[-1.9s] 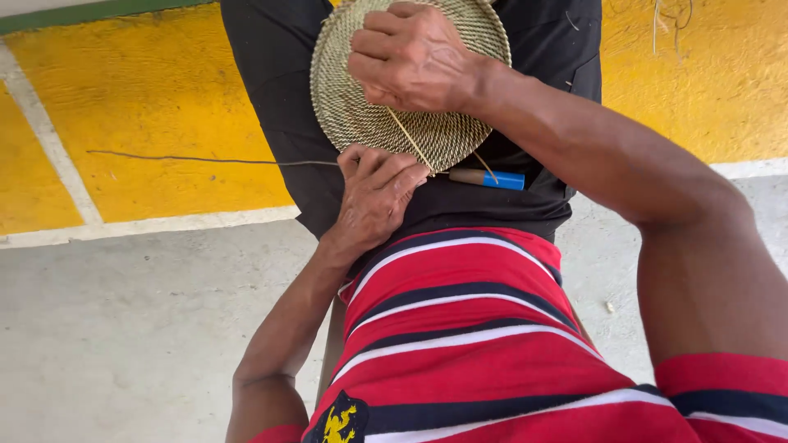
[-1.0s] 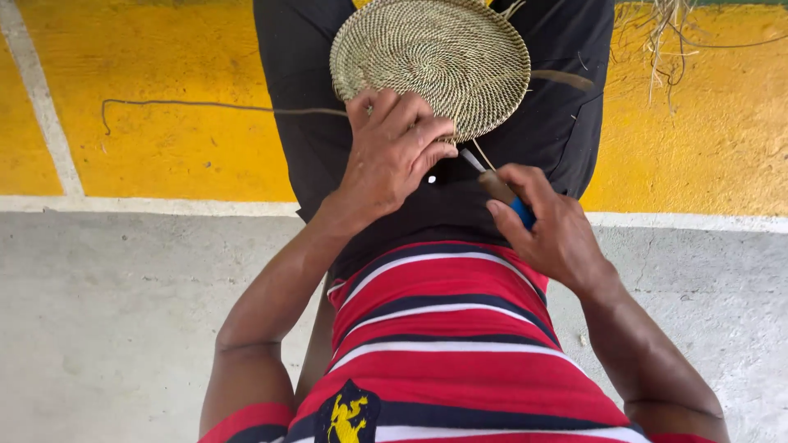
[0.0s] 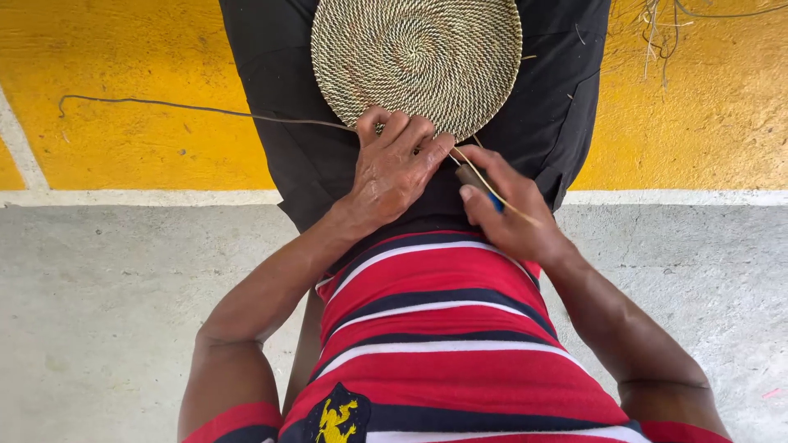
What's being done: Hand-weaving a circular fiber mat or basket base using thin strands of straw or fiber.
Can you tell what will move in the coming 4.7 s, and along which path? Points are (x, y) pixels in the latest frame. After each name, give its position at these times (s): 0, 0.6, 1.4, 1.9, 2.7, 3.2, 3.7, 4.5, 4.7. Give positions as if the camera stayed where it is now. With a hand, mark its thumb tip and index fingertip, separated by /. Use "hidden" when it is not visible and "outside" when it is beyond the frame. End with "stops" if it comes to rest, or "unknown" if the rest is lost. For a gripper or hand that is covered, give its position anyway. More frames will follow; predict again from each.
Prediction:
blue-handled awl: (478, 186) (479, 176) (476, 174) (479, 164) (482, 179) (474, 177) (471, 177) (464, 179) (463, 177)
left hand: (442, 153)/(451, 138) (447, 139)/(455, 124) (448, 140)/(456, 123) (446, 141)/(431, 120) (455, 151)/(437, 130) (449, 149)/(441, 126) (447, 139)/(451, 128) (443, 132)/(448, 120) (445, 133)/(449, 120)
right hand: (464, 190)/(459, 149) (469, 186)/(464, 141) (462, 181)/(457, 141) (477, 168)/(460, 137) (469, 181)/(467, 146) (467, 181)/(458, 144) (471, 174)/(458, 146) (453, 184)/(448, 144) (452, 183)/(451, 145)

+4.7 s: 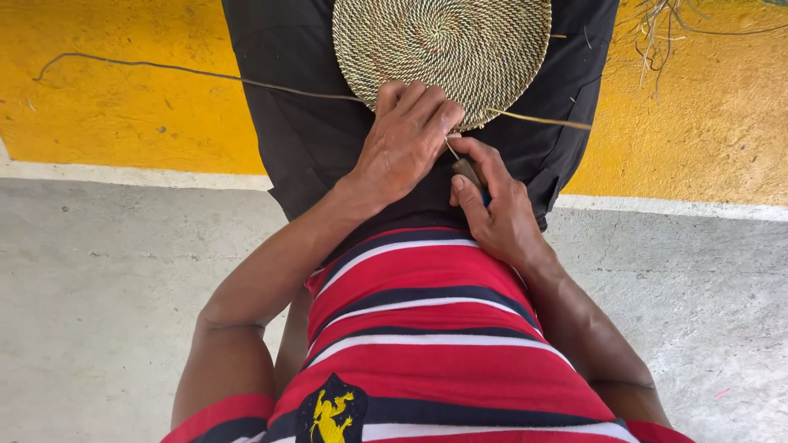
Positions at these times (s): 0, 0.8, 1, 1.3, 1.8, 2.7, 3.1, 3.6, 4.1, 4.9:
round woven fiber mat: (442, 34) (433, 21) (428, 21) (424, 31) (434, 48) (441, 38) (439, 37) (435, 34) (435, 46) (430, 49)
blue-handled awl: (468, 175) (491, 190) (484, 216) (486, 212) (497, 215) stops
pale weaving fiber strand: (539, 119) (539, 119) (539, 119) (539, 119) (475, 180) (471, 174) (473, 123) (468, 126) (482, 110) (469, 127)
left hand: (450, 129)/(456, 116) (449, 130)/(448, 105) (449, 125)/(440, 101) (438, 148)/(429, 120) (432, 159)/(412, 137) (432, 147)/(410, 125) (427, 146)/(424, 131) (428, 136)/(424, 123) (434, 134)/(429, 121) (431, 135)/(423, 125)
right hand: (455, 180)/(456, 142) (473, 198)/(471, 163) (487, 228)/(482, 207) (486, 214)/(499, 194) (460, 155)/(460, 142) (459, 148)/(460, 136) (508, 139)/(508, 129) (472, 161)/(480, 149) (479, 144)/(488, 133) (454, 148)/(463, 142)

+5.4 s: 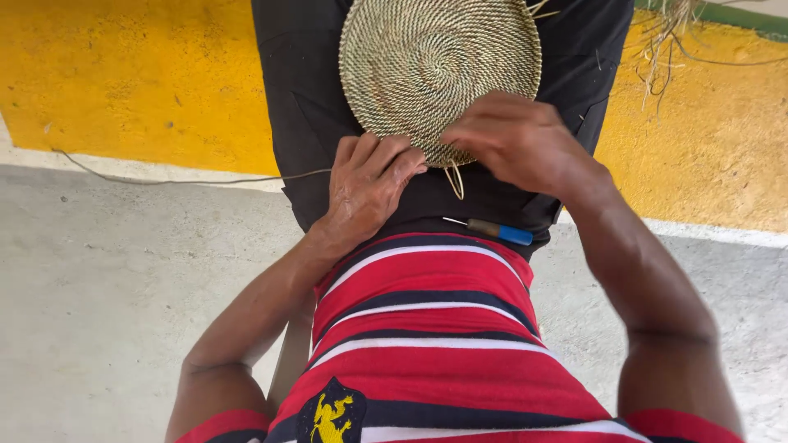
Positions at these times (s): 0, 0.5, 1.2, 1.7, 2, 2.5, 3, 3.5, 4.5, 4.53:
round woven fiber mat: (441, 70) (441, 73) (443, 64) (433, 61) (434, 62) (433, 62) (431, 62) (442, 63) (443, 47) (443, 49)
pale weaving fiber strand: (457, 182) (438, 149) (434, 135) (463, 174) (471, 156) (474, 152) (465, 157) (450, 186) (443, 146) (445, 145)
left hand: (422, 170)/(421, 158) (423, 181)/(432, 170) (425, 172)/(438, 158) (425, 161)/(448, 146) (428, 160)/(449, 146) (424, 157)/(452, 143) (429, 157)/(452, 144) (428, 172)/(451, 164) (428, 160)/(439, 151) (429, 161)/(440, 151)
right hand: (460, 145)/(450, 137) (443, 109)/(445, 99) (420, 62)/(438, 64) (469, 200)/(475, 178) (465, 176)/(471, 165) (459, 168)/(465, 156) (452, 163)/(457, 158) (442, 159)/(437, 149) (448, 126)/(462, 142) (455, 140)/(462, 151)

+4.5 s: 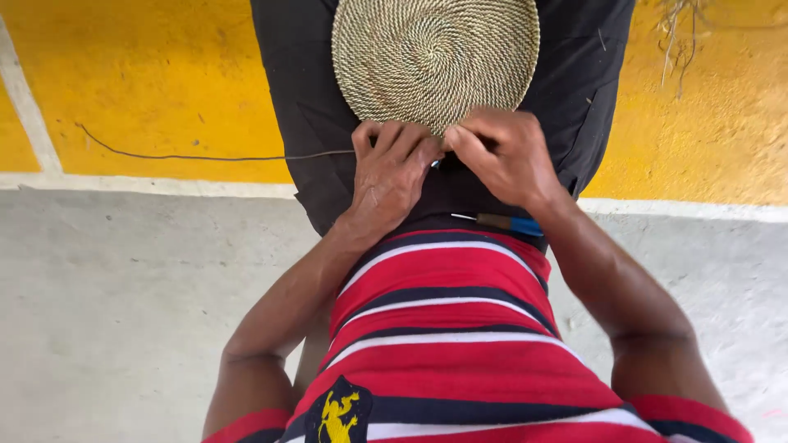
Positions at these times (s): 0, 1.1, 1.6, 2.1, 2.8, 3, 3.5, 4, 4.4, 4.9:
round woven fiber mat: (436, 52) (431, 74) (431, 76) (436, 79) (440, 68) (431, 65) (430, 57) (429, 63) stops
pale weaving fiber strand: (445, 144) (472, 149) (475, 153) (462, 179) (447, 142) (443, 139) (436, 129) (456, 170) (467, 155) (455, 156)
left hand: (431, 161)/(441, 151) (431, 155)/(453, 143) (433, 163)/(456, 147) (433, 170)/(461, 161) (445, 163)/(441, 153) (421, 158)/(428, 146) (427, 156)/(434, 144) (428, 159)/(442, 150) (434, 156)/(450, 138) (432, 159)/(452, 138)
right hand: (454, 138)/(462, 148) (467, 165)/(477, 157) (463, 170)/(476, 160) (467, 152)/(461, 139) (438, 126)/(453, 125) (439, 116)/(476, 126) (426, 114)/(436, 109) (470, 200)/(465, 191) (469, 169)/(468, 164) (451, 156)/(457, 156)

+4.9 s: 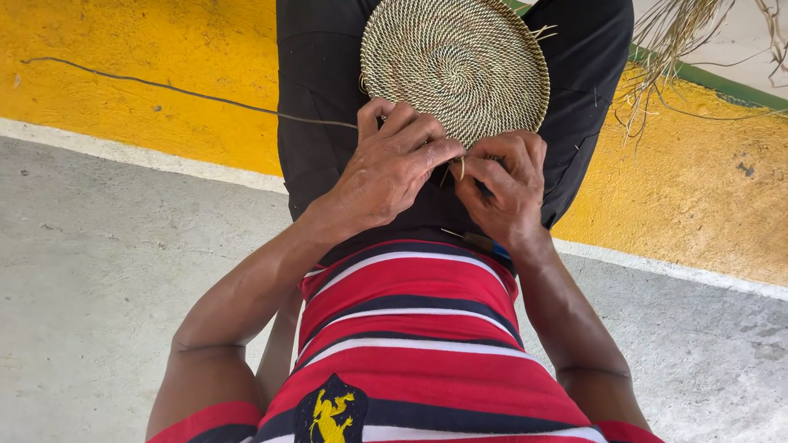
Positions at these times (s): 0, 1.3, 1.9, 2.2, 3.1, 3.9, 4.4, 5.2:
round woven fiber mat: (456, 74) (472, 84) (472, 86) (463, 85) (444, 58) (441, 65) (443, 64) (469, 88)
pale weaving fiber strand: (463, 166) hidden hidden (439, 167) (471, 186) (492, 142) hidden hidden
left hand: (438, 164)/(463, 149) (417, 174)/(413, 160) (410, 169)/(428, 152) (425, 178)/(429, 167) (453, 135)/(473, 130) (453, 128)/(480, 123) (449, 132)/(483, 125) (440, 174)/(448, 158)
right hand: (456, 166)/(467, 166) (445, 185)/(459, 176) (453, 180)/(464, 172) (440, 156)/(442, 155) (479, 169)/(475, 158) (493, 140)/(502, 135) (483, 145)/(492, 149) (480, 124)/(479, 117)

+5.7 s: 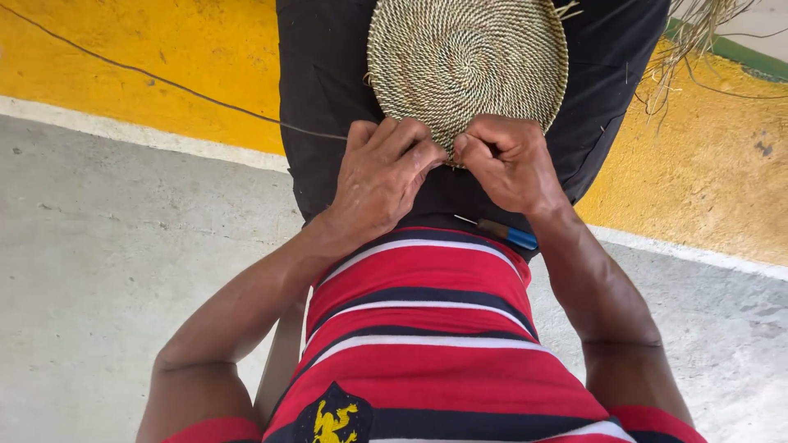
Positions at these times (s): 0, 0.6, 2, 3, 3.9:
round woven fiber mat: (468, 65) (449, 67) (472, 80) (489, 79) (463, 85)
pale weaving fiber strand: (452, 160) (450, 177) (453, 184) hidden (464, 173)
left hand: (439, 165)/(443, 154) (440, 161)/(461, 148) (428, 175)/(462, 172) (442, 177)/(448, 163) (436, 171)/(467, 159)
right hand: (460, 141)/(472, 161) (461, 187)/(461, 166) (456, 167)/(449, 151) (454, 174)/(467, 181) (468, 183)/(476, 174)

